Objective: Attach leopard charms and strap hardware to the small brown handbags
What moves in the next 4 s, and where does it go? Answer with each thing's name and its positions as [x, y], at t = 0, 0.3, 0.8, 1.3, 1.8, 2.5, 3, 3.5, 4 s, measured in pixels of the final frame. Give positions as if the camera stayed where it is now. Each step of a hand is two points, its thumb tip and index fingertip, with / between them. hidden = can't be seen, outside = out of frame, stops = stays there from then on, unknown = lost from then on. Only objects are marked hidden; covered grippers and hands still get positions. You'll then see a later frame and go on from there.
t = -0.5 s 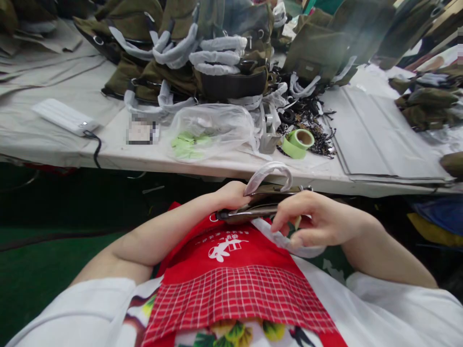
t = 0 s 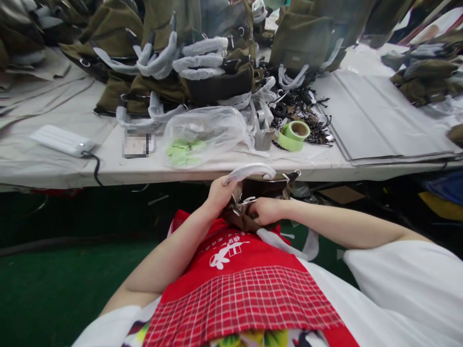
right hand: [253, 224]/[254, 224] [239, 198]/[236, 198] [245, 206]/[240, 205] [254, 224]/[238, 222] [240, 211]/[240, 217] [241, 202]/[250, 211] [246, 200]/[249, 209] [243, 201]/[249, 213] [238, 208]/[242, 208]

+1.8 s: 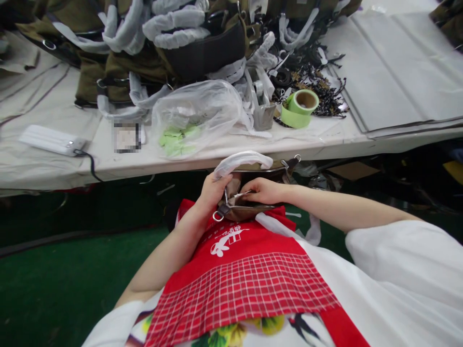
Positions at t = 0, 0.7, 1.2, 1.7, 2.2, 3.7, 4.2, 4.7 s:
left hand: [233, 177]/[232, 176] [235, 176]/[233, 176] [236, 176]/[234, 175] [236, 176]/[235, 178] [232, 176]/[232, 180] [234, 179]/[243, 175] [232, 179]/[241, 175] [237, 183]/[243, 181]
right hand: [240, 200]/[242, 206] [241, 190]/[251, 199] [246, 188]/[250, 198] [243, 190]/[251, 201] [239, 197]/[243, 196] [245, 185]/[241, 188] [250, 192]/[242, 194] [246, 179]/[242, 187]

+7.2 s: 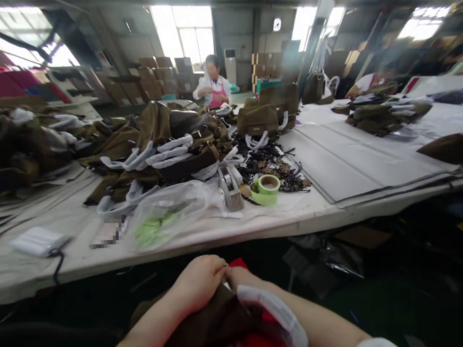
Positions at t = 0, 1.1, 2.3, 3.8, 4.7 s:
small brown handbag with white-wrapped handles: [213, 318] [223, 264] [173, 316] [163, 330] [173, 292]
left hand: [224, 269]/[224, 284] [245, 245]/[245, 244] [204, 264]/[208, 265] [162, 284]/[170, 285] [238, 186]/[237, 191]
right hand: [222, 281]/[220, 280] [281, 198]/[279, 202] [202, 259]/[200, 263] [182, 282]/[181, 286] [196, 280]/[194, 292]

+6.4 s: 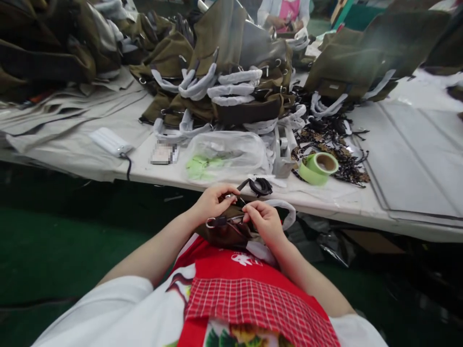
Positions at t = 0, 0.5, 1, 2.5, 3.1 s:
left hand: [235, 199]/[240, 196] [227, 202]/[233, 195] [228, 197]/[229, 199] [238, 210]/[237, 217] [238, 214]/[236, 221]
right hand: [246, 207]/[245, 212] [235, 205]/[234, 210] [237, 204]/[240, 205] [242, 217]/[237, 218] [239, 220]/[236, 222]

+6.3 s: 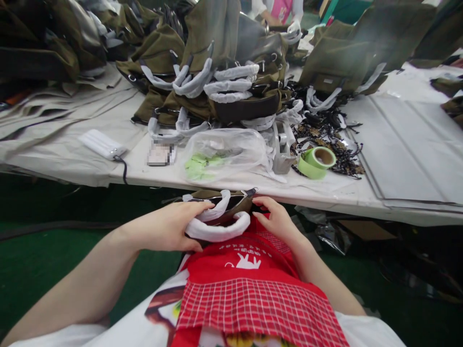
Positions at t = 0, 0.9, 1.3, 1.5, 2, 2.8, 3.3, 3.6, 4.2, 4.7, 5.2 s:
small brown handbag with white-wrapped handles: [221, 214] [214, 208] [209, 218] [210, 214] [207, 205] [215, 204] [210, 201] [211, 206] stops
leopard charm with metal ring: hidden hidden hidden hidden hidden hidden [277, 185] [271, 195] [274, 198] [260, 197] [261, 197]
left hand: [203, 238]/[216, 211] [204, 167]/[208, 151] [199, 164]/[191, 145] [206, 180]/[203, 164] [237, 198]/[242, 194] [236, 202]/[241, 203] [264, 213]/[263, 186] [258, 208]/[260, 209] [261, 211]/[262, 213] [255, 206]/[257, 204] [259, 195]/[258, 201]
right hand: [255, 213]/[251, 203] [244, 213]/[244, 213] [240, 205]/[238, 205] [240, 204]/[237, 205] [237, 187]/[238, 192] [297, 145]/[295, 145] [284, 178]/[280, 181] [273, 190]/[271, 190] [275, 194]/[273, 193] [260, 205]/[258, 198] [268, 197]/[260, 204]

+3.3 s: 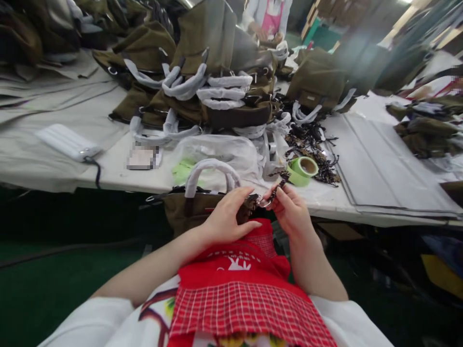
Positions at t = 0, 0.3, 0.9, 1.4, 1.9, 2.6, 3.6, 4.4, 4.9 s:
small brown handbag with white-wrapped handles: [203, 212] [203, 217] [206, 219] [202, 219] [205, 217] stops
leopard charm with metal ring: [271, 196] [264, 205] [268, 208] [254, 207] [255, 208] [255, 213] [255, 214] [251, 204] [243, 198]
left hand: [257, 223]/[257, 196] [252, 219]/[253, 219] [255, 222]/[255, 223] [249, 217]/[251, 214] [254, 206]/[252, 211] [252, 211]/[252, 215] [260, 210]/[254, 218] [243, 192]/[237, 191] [242, 179]/[231, 185]
right hand: [278, 189]/[273, 191] [267, 201]/[264, 200] [269, 205]/[266, 202] [254, 215]/[251, 207] [263, 207]/[254, 214] [260, 212]/[256, 224] [265, 211]/[257, 222] [261, 208]/[267, 219] [240, 212]/[248, 220]

